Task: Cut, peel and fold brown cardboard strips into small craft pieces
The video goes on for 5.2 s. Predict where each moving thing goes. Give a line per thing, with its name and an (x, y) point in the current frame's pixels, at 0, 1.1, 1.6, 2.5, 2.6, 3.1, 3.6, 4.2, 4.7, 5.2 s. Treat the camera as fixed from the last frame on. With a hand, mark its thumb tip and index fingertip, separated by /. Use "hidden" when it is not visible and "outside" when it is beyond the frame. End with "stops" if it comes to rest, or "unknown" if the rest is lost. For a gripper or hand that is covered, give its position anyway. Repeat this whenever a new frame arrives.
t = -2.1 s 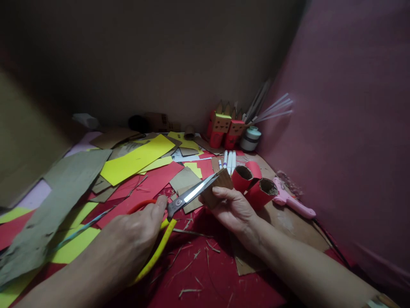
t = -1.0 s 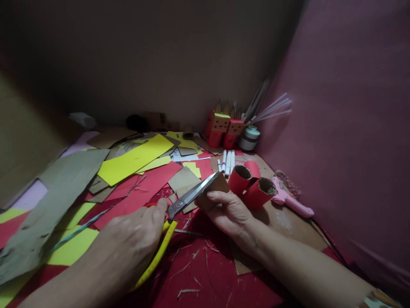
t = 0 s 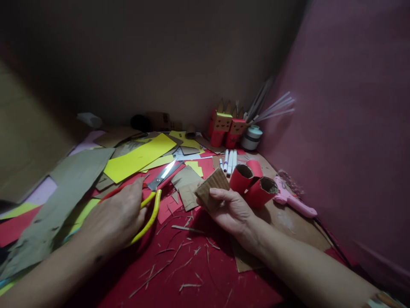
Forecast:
small folded brown cardboard piece: (212, 189) (211, 195) (208, 193) (200, 200) (201, 198) (200, 221) (206, 219) (200, 208) (198, 205) (201, 209)
right hand: (211, 195)/(216, 188) (213, 201)/(218, 194) (205, 197)/(212, 189) (208, 199)/(212, 184) (209, 198)/(215, 184) (207, 234)/(209, 225) (215, 229)/(218, 222) (219, 219)/(214, 211) (208, 214)/(208, 188) (209, 206)/(204, 193)

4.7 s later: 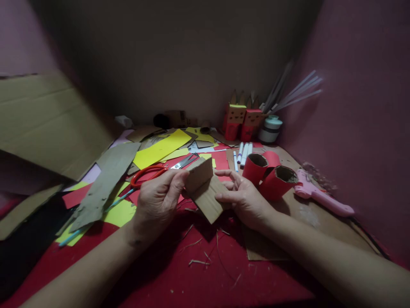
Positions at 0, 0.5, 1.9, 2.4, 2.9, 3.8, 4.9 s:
small folded brown cardboard piece: (206, 188) (210, 192) (214, 199) (215, 194) (216, 200) (211, 195) (214, 190)
left hand: (186, 174)/(192, 182) (211, 193)/(215, 176) (200, 210)/(223, 201) (216, 198)/(218, 196) (218, 206)/(214, 208) (218, 206)/(216, 184) (203, 192)/(206, 174)
right hand: (216, 197)/(219, 175) (217, 190)/(213, 179) (223, 181)/(214, 183) (223, 181)/(219, 175) (217, 184)/(212, 177) (213, 197)/(212, 189) (215, 206)/(213, 174)

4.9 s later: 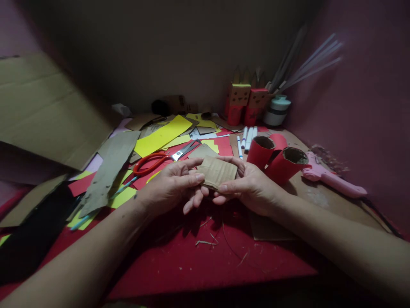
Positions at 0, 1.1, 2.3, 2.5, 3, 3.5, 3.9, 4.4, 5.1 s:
small folded brown cardboard piece: (217, 174) (222, 181) (224, 190) (223, 192) (225, 195) (217, 185) (206, 179) (215, 171) (215, 173)
left hand: (206, 176)/(209, 159) (222, 189)/(220, 182) (219, 194)/(221, 198) (219, 194)/(222, 199) (223, 185)/(218, 201) (216, 168)/(213, 183) (201, 158)/(204, 174) (211, 173)/(218, 169) (215, 172)/(213, 173)
right hand: (219, 189)/(216, 159) (219, 190)/(212, 177) (221, 172)/(224, 173) (221, 172)/(221, 178) (221, 170)/(224, 178) (215, 182)/(209, 175) (208, 189)/(204, 193) (216, 181)/(206, 183) (217, 178)/(210, 176)

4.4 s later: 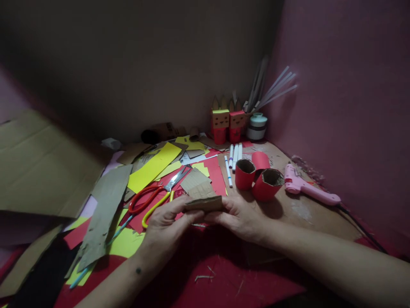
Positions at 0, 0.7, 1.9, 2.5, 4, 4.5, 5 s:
scissors with red and yellow handles: (161, 192) (161, 192) (161, 192) (161, 192) hidden (155, 197) (172, 225)
small folded brown cardboard piece: (204, 205) (205, 208) (207, 202) (211, 206) (213, 213) (215, 208) (218, 199)
left hand: (200, 210)/(206, 203) (204, 208)/(203, 208) (199, 203)/(199, 214) (206, 214)/(206, 214) unknown
right hand: (206, 216)/(197, 218) (207, 213)/(201, 210) (208, 207)/(208, 214) (208, 211)/(201, 202) (207, 210)/(202, 203) (208, 204)/(205, 199) (212, 196)/(210, 193)

